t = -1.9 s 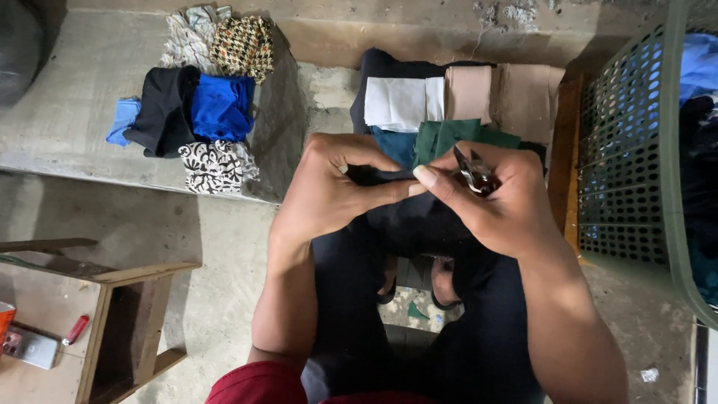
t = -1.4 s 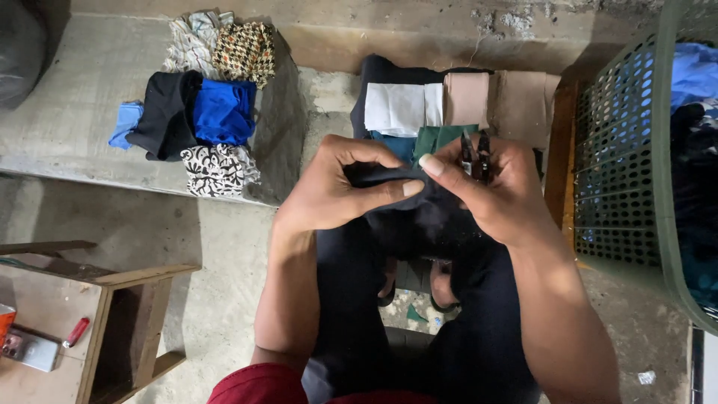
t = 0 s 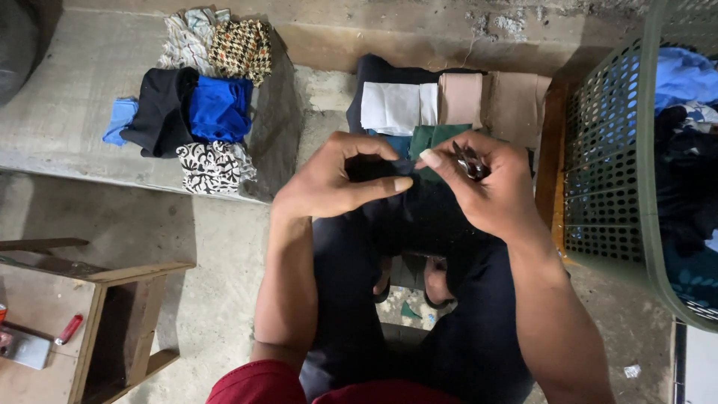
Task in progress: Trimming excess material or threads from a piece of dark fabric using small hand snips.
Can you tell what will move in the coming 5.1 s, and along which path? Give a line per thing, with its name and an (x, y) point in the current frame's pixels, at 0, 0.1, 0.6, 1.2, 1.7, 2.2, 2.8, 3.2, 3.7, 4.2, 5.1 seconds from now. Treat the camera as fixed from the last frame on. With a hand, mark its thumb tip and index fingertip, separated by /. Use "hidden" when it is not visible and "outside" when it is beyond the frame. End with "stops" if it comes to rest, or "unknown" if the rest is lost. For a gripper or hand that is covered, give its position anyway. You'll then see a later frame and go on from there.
dark fabric piece: (390, 195) (386, 200) (390, 180) (405, 190) (410, 197) (411, 199) (413, 204) (422, 202) (426, 209) (424, 200) (436, 205)
dark metal hand snips: (470, 163) (471, 161) (484, 159) (494, 156) (489, 159) (481, 163) (480, 160) (493, 158) (492, 162) (513, 149) (502, 194)
left hand: (409, 184)/(407, 176) (404, 181)/(404, 173) (390, 137)/(374, 162) (425, 167)/(423, 163) (431, 181)/(433, 164) (434, 180)/(428, 180) (435, 187)/(428, 190) (440, 179)/(444, 180) (442, 189)/(443, 195) (442, 174)/(443, 180) (445, 192)/(455, 186)
right hand: (423, 152)/(427, 163) (429, 148)/(431, 160) (437, 144)/(442, 153) (450, 138)/(453, 157) (443, 145)/(448, 158) (441, 149)/(448, 158) (443, 152)/(449, 160) (457, 141)/(458, 158) (460, 139)/(460, 160) (488, 139)/(483, 116) (469, 175)/(469, 206)

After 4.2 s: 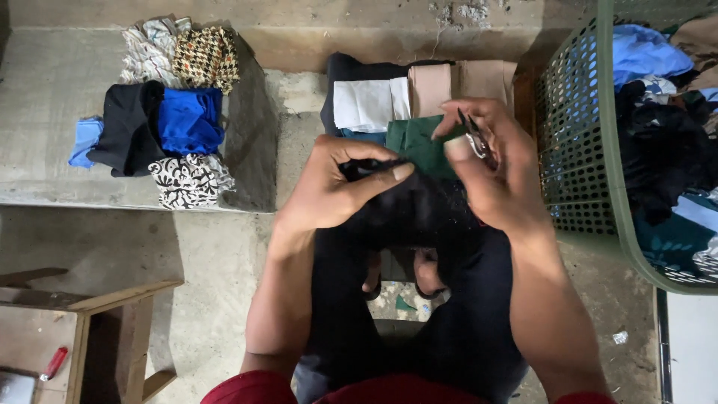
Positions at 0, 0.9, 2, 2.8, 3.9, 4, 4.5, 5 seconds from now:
dark fabric piece: (395, 199) (408, 202) (415, 189) (469, 168) (499, 155) (503, 152) (504, 163) (498, 160)
dark metal hand snips: (477, 140) (471, 185) (483, 158) (531, 132) (591, 117) (580, 126) (590, 156) (580, 161)
left hand: (410, 171)/(412, 177) (416, 188)/(424, 181) (436, 164)/(445, 161) (473, 102)/(465, 123) (532, 118)/(528, 116) (544, 116)/(536, 115) (524, 135)/(519, 127) (528, 137)/(527, 125)
right hand: (451, 132)/(445, 110) (437, 169)/(441, 199) (435, 179)/(453, 175) (476, 142)/(490, 130) (560, 105)/(537, 116) (609, 99)/(572, 160) (555, 126)/(533, 167) (549, 131)/(524, 159)

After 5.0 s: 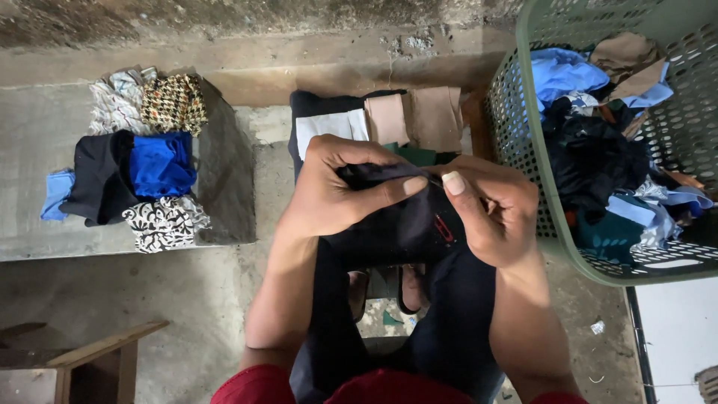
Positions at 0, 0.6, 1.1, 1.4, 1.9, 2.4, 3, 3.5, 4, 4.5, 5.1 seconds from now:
dark fabric piece: (402, 206) (404, 206) (408, 205) (411, 200) (414, 199) (416, 200) (409, 207) (407, 209) (408, 212) stops
left hand: (423, 186)/(418, 178) (426, 185)/(424, 176) (425, 182)/(420, 174) (426, 177)/(422, 174) (434, 175)/(430, 170) (435, 179)/(430, 171) (425, 186)/(425, 177) (426, 189)/(426, 180) (427, 194)/(426, 184) (425, 200)/(426, 187) (425, 201)/(425, 193)
right hand: (449, 174)/(436, 197) (446, 167)/(465, 220) (449, 168)/(454, 213) (452, 165)/(460, 212) (453, 161)/(452, 203) (456, 165)/(454, 204) (442, 171)/(437, 202) (443, 171)/(431, 192) (442, 174)/(434, 198) (434, 174)/(427, 199) (438, 176)/(434, 200)

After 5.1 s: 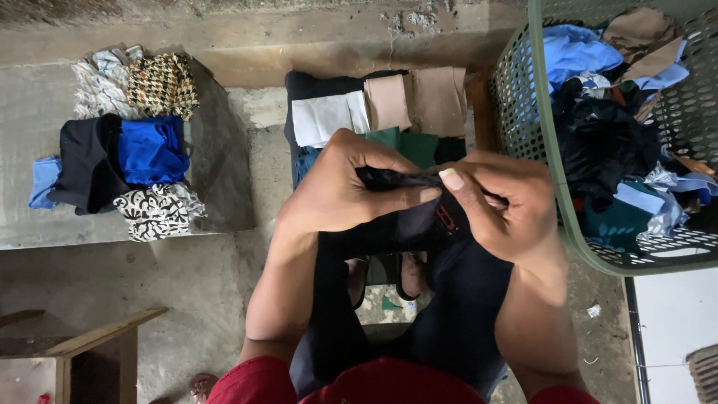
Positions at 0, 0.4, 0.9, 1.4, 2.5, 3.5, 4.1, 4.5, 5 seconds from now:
dark fabric piece: (412, 212) (409, 214) (412, 218) (413, 219) (416, 215) (421, 209) (418, 209) (424, 194) (401, 176)
dark metal hand snips: (485, 194) (481, 201) (478, 205) (481, 207) (504, 190) (489, 194) (509, 188) (493, 171) (488, 160)
left hand: (433, 195)/(433, 186) (430, 197)/(431, 186) (431, 202)/(434, 188) (436, 202)/(435, 191) (422, 201)/(422, 190) (414, 174)/(416, 182) (420, 185)/(411, 179) (390, 153)/(408, 140) (391, 140)/(360, 150)
right hand: (447, 167)/(442, 193) (451, 179)/(434, 179) (445, 187)/(435, 188) (448, 181)/(435, 192) (446, 187)/(452, 188) (509, 196)/(467, 183) (451, 182)/(455, 185) (445, 165)/(447, 170) (444, 160)/(447, 162)

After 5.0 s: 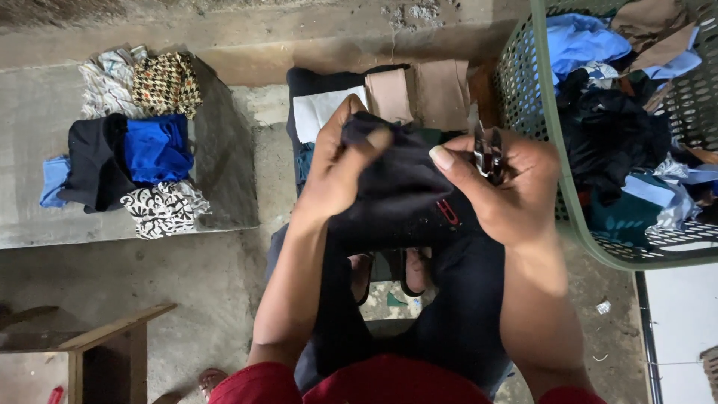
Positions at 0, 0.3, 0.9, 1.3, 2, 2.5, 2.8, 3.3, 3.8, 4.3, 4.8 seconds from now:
dark fabric piece: (398, 168) (391, 185) (373, 166) (376, 171) (375, 176) (374, 175) (375, 176) (375, 177) (379, 178) stops
dark metal hand snips: (486, 151) (483, 169) (450, 170) (466, 183) (469, 187) (470, 189) (471, 188) (470, 189) (475, 188) (469, 189) (451, 165)
left hand: (387, 132)/(356, 143) (409, 161)/(350, 149) (404, 166)/(331, 158) (413, 171)/(343, 162) (416, 178)/(342, 165) (417, 179)/(343, 165) (417, 179)/(343, 164) (418, 180)/(344, 166) (423, 183)/(354, 166) (422, 185)/(365, 165) (424, 193)/(367, 163)
right hand: (441, 152)/(445, 154) (431, 160)/(436, 165) (452, 166)/(428, 160) (440, 168)/(466, 208) (436, 165)/(446, 198) (437, 167)/(421, 160) (437, 165)/(426, 170) (436, 167)/(423, 162) (441, 164)/(447, 190) (433, 167)/(423, 161) (463, 163)/(473, 200)

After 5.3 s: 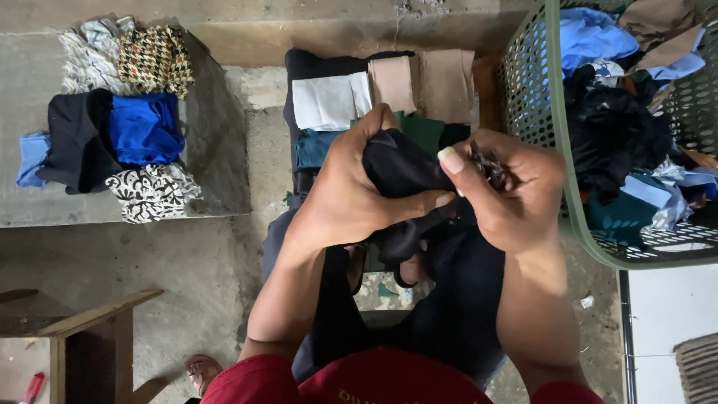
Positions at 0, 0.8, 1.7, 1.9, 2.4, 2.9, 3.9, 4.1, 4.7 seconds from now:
dark fabric piece: (406, 176) (404, 176) (415, 178) (412, 174) (379, 157) (360, 143) (380, 171) stops
dark metal hand snips: (490, 168) (498, 165) (565, 131) (584, 125) (652, 113) (649, 105) (472, 153) (473, 153) (479, 149)
left hand: (448, 195)/(391, 161) (439, 200)/(392, 160) (427, 199)/(420, 175) (426, 199)/(424, 157) (403, 146)/(407, 140) (369, 112)/(363, 131) (404, 146)/(334, 136) (400, 145)/(331, 136) (394, 126)/(342, 138)
right hand: (446, 153)/(461, 183) (444, 150)/(445, 162) (531, 122)/(515, 133) (555, 111)/(544, 124) (634, 91)/(620, 93) (592, 75)/(655, 48) (414, 170)/(421, 160) stops

